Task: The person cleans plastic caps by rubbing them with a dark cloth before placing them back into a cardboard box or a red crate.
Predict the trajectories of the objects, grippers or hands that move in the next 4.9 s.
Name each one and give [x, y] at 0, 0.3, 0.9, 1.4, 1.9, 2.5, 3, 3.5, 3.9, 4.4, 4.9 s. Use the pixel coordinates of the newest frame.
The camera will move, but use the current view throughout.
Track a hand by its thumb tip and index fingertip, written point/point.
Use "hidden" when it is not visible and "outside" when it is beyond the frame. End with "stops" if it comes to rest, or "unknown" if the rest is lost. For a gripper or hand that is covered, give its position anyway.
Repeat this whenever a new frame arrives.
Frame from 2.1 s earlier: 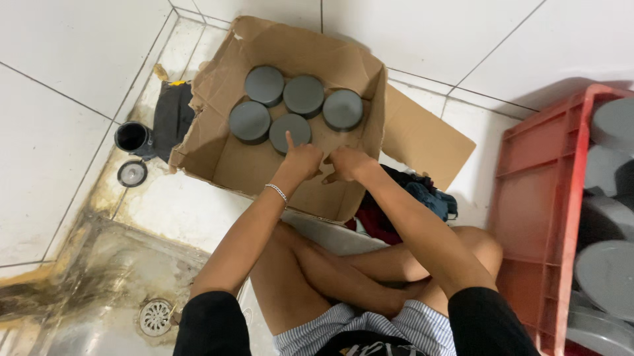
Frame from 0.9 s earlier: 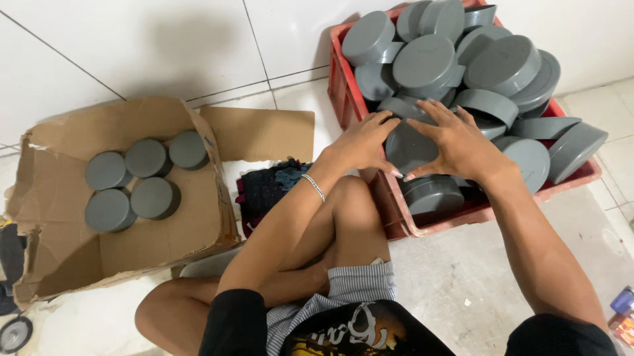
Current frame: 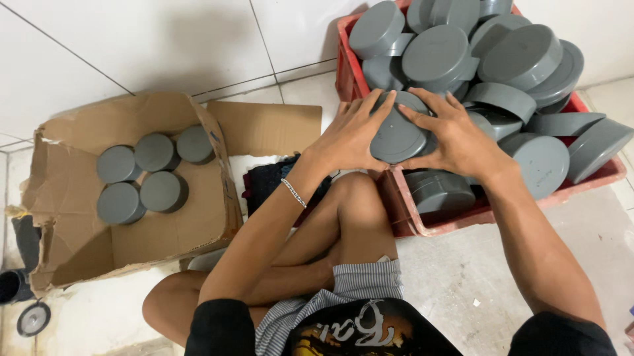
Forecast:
grey plastic cap: [398, 129] [327, 147] [281, 190] [281, 202] stops
dark blue cloth: [301, 180] [301, 180] [301, 180] [295, 170] [275, 186] [281, 190] [290, 201] [283, 210] [276, 190] [274, 190] [288, 194]
left hand: [384, 172]/[394, 93] [325, 187]/[318, 120] [285, 219]/[262, 178] [282, 228]/[266, 189] [291, 227]/[257, 193] stops
right hand: [399, 172]/[398, 108] [330, 189]/[318, 132] [301, 217]/[293, 167] [311, 179]/[298, 168] [281, 198]/[278, 188] [286, 199]/[289, 192] [292, 212]/[292, 202] [286, 220]/[288, 211] [271, 207]/[271, 200] [279, 194]/[279, 187] [290, 199]/[293, 193]

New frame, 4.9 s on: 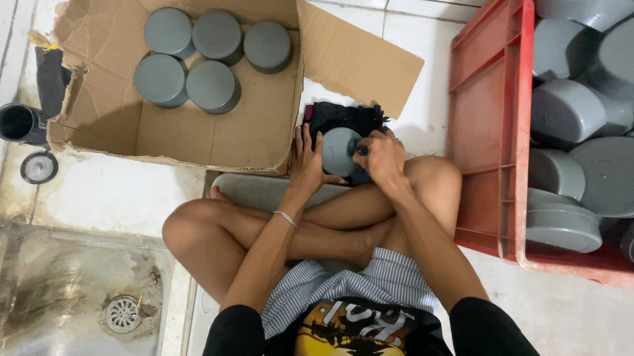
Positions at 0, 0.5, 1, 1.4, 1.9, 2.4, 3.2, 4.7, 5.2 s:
dark blue cloth: [359, 149] [351, 166] [342, 163] [347, 138] [350, 138] [356, 152] [346, 137] [337, 142] [356, 141]
right hand: [354, 155]/[359, 150] [346, 173]/[350, 165] [332, 175]/[336, 168] [336, 149]/[338, 140] [347, 146]/[349, 139] [352, 159]/[357, 154] [340, 145]/[343, 138] [329, 151]/[330, 143] [354, 147]/[358, 141]

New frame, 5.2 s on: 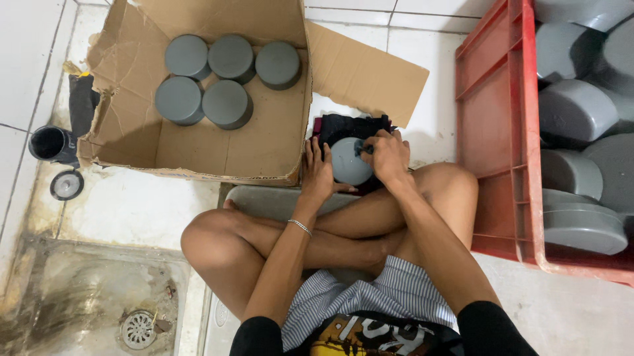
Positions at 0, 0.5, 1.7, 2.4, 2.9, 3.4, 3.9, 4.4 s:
dark blue cloth: [364, 149] [348, 162] [366, 152] [366, 159] [347, 170] [345, 149] [364, 149] [356, 171]
left hand: [355, 193]/[326, 144] [351, 190]/[325, 146] [353, 194]/[325, 145] [351, 194]/[324, 145] [343, 188]/[323, 146] [349, 192]/[324, 145] stops
right hand: [362, 155]/[365, 149] [343, 172]/[342, 166] [365, 159]/[368, 154] [366, 168]/[371, 159] [340, 184]/[344, 177] [337, 160]/[339, 154] [363, 156]/[368, 150] [350, 187]/[353, 178]

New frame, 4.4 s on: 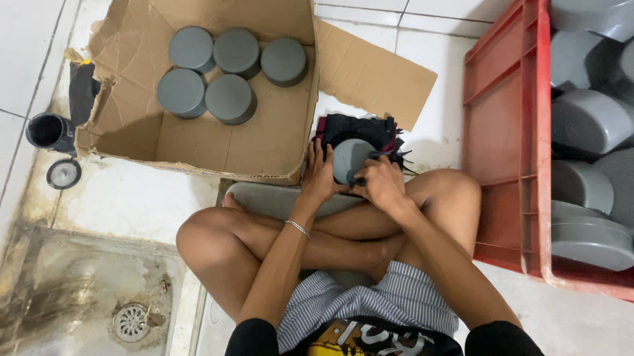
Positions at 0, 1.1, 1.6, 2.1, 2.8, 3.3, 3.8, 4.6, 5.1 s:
grey plastic cap: [354, 161] [359, 163] [352, 147] [355, 148] [355, 149] [358, 151] [354, 148] [358, 148] [360, 149]
dark blue cloth: [361, 172] [382, 161] [383, 154] [384, 161] [382, 156] [369, 148] [377, 161] [383, 145] [386, 153]
left hand: [353, 192]/[329, 146] [356, 173]/[341, 142] [352, 159]/[341, 127] [355, 160]/[345, 136] [358, 162]/[350, 139] [357, 165]/[351, 141] [354, 162]/[344, 138] [363, 163]/[353, 139] [363, 165]/[351, 143]
right hand: [353, 188]/[358, 180] [376, 150]/[384, 145] [382, 138]/[383, 129] [383, 136]/[382, 135] [376, 140]/[378, 134] [352, 163]/[352, 157] [380, 134]/[383, 135] [367, 149]/[371, 138] [379, 141]/[380, 133]

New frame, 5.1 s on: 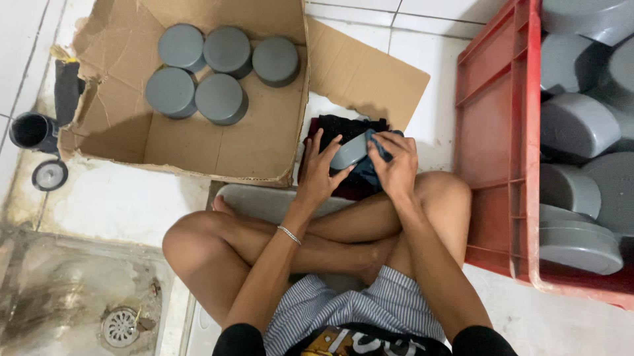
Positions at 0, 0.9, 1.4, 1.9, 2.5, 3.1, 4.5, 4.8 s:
dark blue cloth: [377, 156] [363, 151] [366, 151] [371, 160] [377, 157] [378, 162] [366, 153] [374, 159]
right hand: [370, 144]/[371, 136] [347, 162]/[347, 153] [348, 160]/[349, 153] [370, 137]/[370, 133] [371, 142]/[374, 135] [377, 140]/[378, 137] [351, 159]/[352, 152] [371, 140]/[372, 135]

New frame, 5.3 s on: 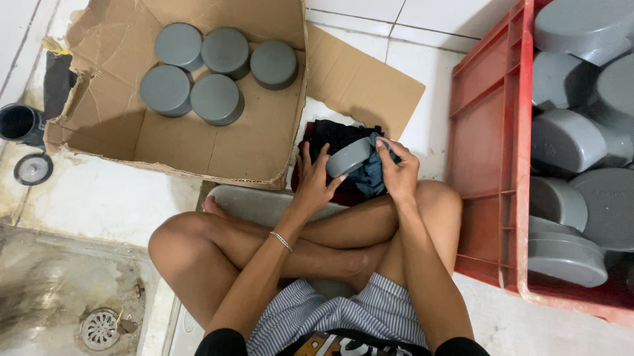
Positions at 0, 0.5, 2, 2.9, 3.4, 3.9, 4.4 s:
dark blue cloth: [373, 166] [357, 158] [359, 166] [367, 172] [367, 163] [371, 169] [367, 163]
right hand: [377, 143]/[376, 138] [341, 168]/[344, 158] [343, 163]/[346, 154] [368, 147]/[372, 145] [355, 154]/[362, 146] [369, 145]/[372, 143] [352, 157]/[356, 150]

